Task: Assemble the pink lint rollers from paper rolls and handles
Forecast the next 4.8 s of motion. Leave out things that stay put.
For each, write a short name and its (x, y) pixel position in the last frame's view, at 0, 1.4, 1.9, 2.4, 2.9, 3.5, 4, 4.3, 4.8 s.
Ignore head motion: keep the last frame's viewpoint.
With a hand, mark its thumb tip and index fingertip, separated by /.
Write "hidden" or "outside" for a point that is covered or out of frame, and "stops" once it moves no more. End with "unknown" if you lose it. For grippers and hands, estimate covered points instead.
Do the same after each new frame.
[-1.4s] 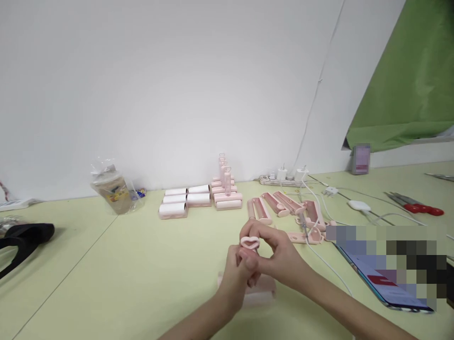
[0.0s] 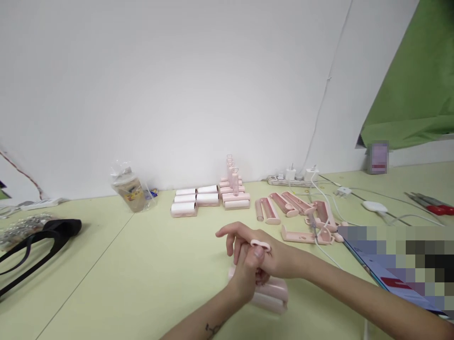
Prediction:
pink lint roller: (262, 291) (237, 212) stops
pink heart-shaped handle cap: (260, 246) (236, 176) hidden hidden hidden hidden hidden hidden hidden
white paper roll: (183, 208) (184, 211) (257, 268) (265, 268) (259, 266) (255, 274) (251, 286) (247, 280) (241, 276)
translucent pink roller cover: (184, 214) (184, 217) (246, 271) (241, 248) (217, 242) (217, 243) (212, 241) stops
round pink end cap: hidden hidden hidden (250, 256) (253, 250) (257, 242) (249, 260) (244, 272) hidden
left hand: (261, 244)/(261, 261) (196, 211)/(170, 208) (242, 299)/(252, 243) (235, 274)/(248, 221) (223, 256)/(206, 235) (221, 259)/(200, 233) (221, 259)/(226, 241) (246, 299)/(236, 254) (239, 271)/(232, 247)
right hand: (243, 256)/(221, 236) (236, 195)/(243, 177) (258, 230)/(236, 246) (259, 236)/(245, 241) (259, 238)/(248, 242) (259, 245)/(250, 236) (260, 284)/(241, 271) (261, 287)/(245, 261) (256, 231)/(256, 234)

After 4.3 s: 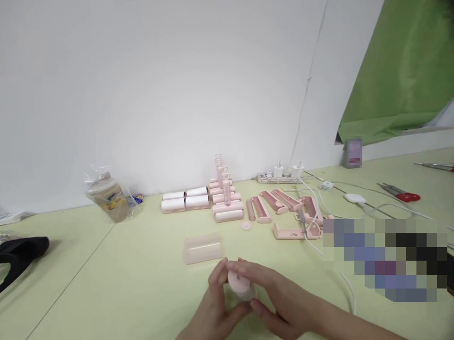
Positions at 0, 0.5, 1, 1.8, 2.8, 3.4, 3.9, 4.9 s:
white paper roll: (242, 288) (236, 283) (233, 283) (234, 290) (226, 307) (200, 283) (212, 262) (238, 273)
round pink end cap: (246, 225) (247, 230) (246, 294) (241, 308) hidden (199, 318) (217, 285) hidden
pink roller frame: (289, 232) (289, 232) (289, 232) (289, 232) (289, 232) (280, 233) (271, 232) (257, 279)
left hand: (243, 308)/(229, 260) (233, 280)/(224, 252) (223, 264)/(242, 272) (229, 271)/(241, 277) (221, 267)/(238, 298) (198, 252)/(207, 262) (208, 235)/(212, 243) (261, 259)/(241, 242)
right hand: (258, 296)/(239, 269) (249, 232)/(249, 235) (243, 282)/(238, 284) (237, 299)/(229, 293) outside/(215, 282) (291, 237)/(290, 242) (267, 219)/(254, 224) (255, 258)/(247, 235)

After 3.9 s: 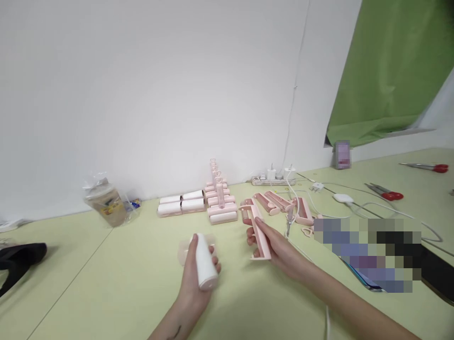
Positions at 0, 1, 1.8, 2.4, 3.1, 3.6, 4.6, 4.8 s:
white paper roll: (205, 262) (228, 271) (236, 314) (224, 300) (225, 287) (239, 265) (243, 283) (237, 290)
translucent pink roller cover: (187, 249) (187, 249) (187, 249) (187, 249) (187, 249) (235, 278) (241, 291) (238, 296)
pink roller frame: (258, 231) (244, 275) (244, 333) (238, 299) (239, 286) (240, 251) (239, 267) (235, 276)
left hand: (200, 236)/(205, 243) (247, 256)/(231, 241) outside/(245, 302) (232, 320)/(236, 281) (230, 284)/(213, 245) (226, 289)/(218, 254) (233, 299)/(226, 261) (233, 300)/(223, 261)
right hand: (255, 219)/(244, 225) (243, 256)/(237, 235) (258, 320)/(251, 317) (242, 303)/(243, 296) (241, 293)/(235, 272) (254, 257)/(246, 245) (249, 267)/(237, 262) (248, 277)/(236, 272)

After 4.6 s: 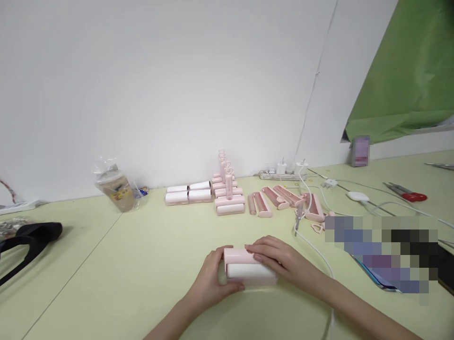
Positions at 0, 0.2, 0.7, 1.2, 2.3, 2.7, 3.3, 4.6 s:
translucent pink handle: (252, 205) (252, 205) (252, 205) (252, 205) (261, 221) (252, 249) (249, 246) (246, 246)
left hand: (240, 286)/(233, 250) (239, 287)/(230, 250) (236, 284)/(227, 245) (237, 284)/(230, 248) (237, 284)/(231, 250) (238, 285)/(232, 251) (239, 286)/(230, 248) (234, 258)/(221, 221)
right hand: (258, 257)/(245, 252) (257, 266)/(244, 261) (276, 197)/(274, 198) (277, 192)/(280, 192) (271, 215)/(262, 213) (263, 249)/(252, 245) (249, 245)/(250, 251) (274, 195)/(278, 193)

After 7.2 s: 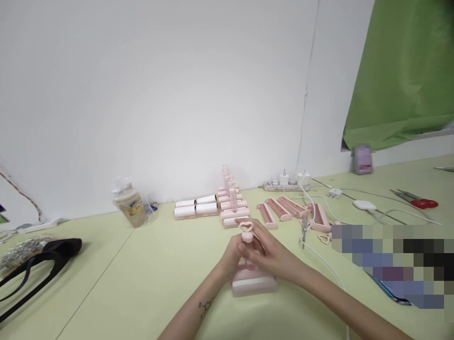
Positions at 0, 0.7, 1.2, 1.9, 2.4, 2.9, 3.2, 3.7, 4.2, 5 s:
white paper roll: (254, 285) (241, 234) stops
translucent pink roller cover: (254, 291) (242, 238) stops
pink roller frame: (253, 273) (240, 226) stops
translucent pink handle: (248, 251) (237, 211) stops
pink heart-shaped handle cap: (247, 230) (236, 197) stops
white paper roll: (206, 208) (206, 208) (211, 207) (203, 234) (247, 278) (235, 274) (239, 289) (251, 309) (258, 301) (259, 283)
translucent pink roller cover: (207, 213) (207, 213) hidden hidden hidden (233, 285) (237, 303) (231, 314) (207, 245) (192, 251)
white paper roll in pink cover: (206, 200) (206, 200) (211, 198) (201, 222) (242, 250) (234, 249) stops
left hand: (251, 243)/(260, 248) (231, 236)/(231, 223) (218, 219)/(213, 193) (214, 246)/(202, 217) (258, 297)/(235, 230) (232, 300)/(220, 258) (227, 304)/(226, 273) (233, 255)/(227, 274) (196, 239)/(196, 239) (255, 312)/(252, 281)
right hand: (243, 250)/(236, 222) (244, 285)/(232, 277) (231, 297)/(229, 296) (237, 299)/(232, 300) (246, 265)/(241, 240) (246, 292)/(240, 276) (255, 311)/(243, 285) (241, 270)/(225, 300) (246, 268)/(235, 287) (252, 254)/(243, 266)

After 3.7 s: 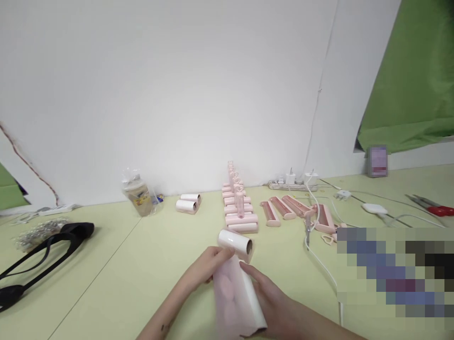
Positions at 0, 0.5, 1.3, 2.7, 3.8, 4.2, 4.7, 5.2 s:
white paper roll: (248, 297) (255, 291) (258, 274) (238, 263) (231, 269) (229, 279) (211, 269) (215, 274)
translucent pink roller cover: (228, 300) (209, 237) (195, 242) stops
round pink end cap: hidden hidden hidden hidden (235, 285) (226, 309) (209, 294) (214, 299)
left hand: (234, 247)/(227, 265) (198, 230)/(199, 230) (252, 301)/(251, 273) (220, 251)/(225, 239) (229, 258)/(239, 267) (221, 252)/(241, 270) (208, 247)/(218, 255) (216, 247)/(224, 259)
right hand: (240, 262)/(223, 288) (245, 261)/(234, 277) (253, 248)/(242, 259) (251, 254)/(243, 244) (246, 311)/(228, 299) (234, 331)/(221, 321) (269, 204)/(270, 204) (274, 214)/(283, 219)

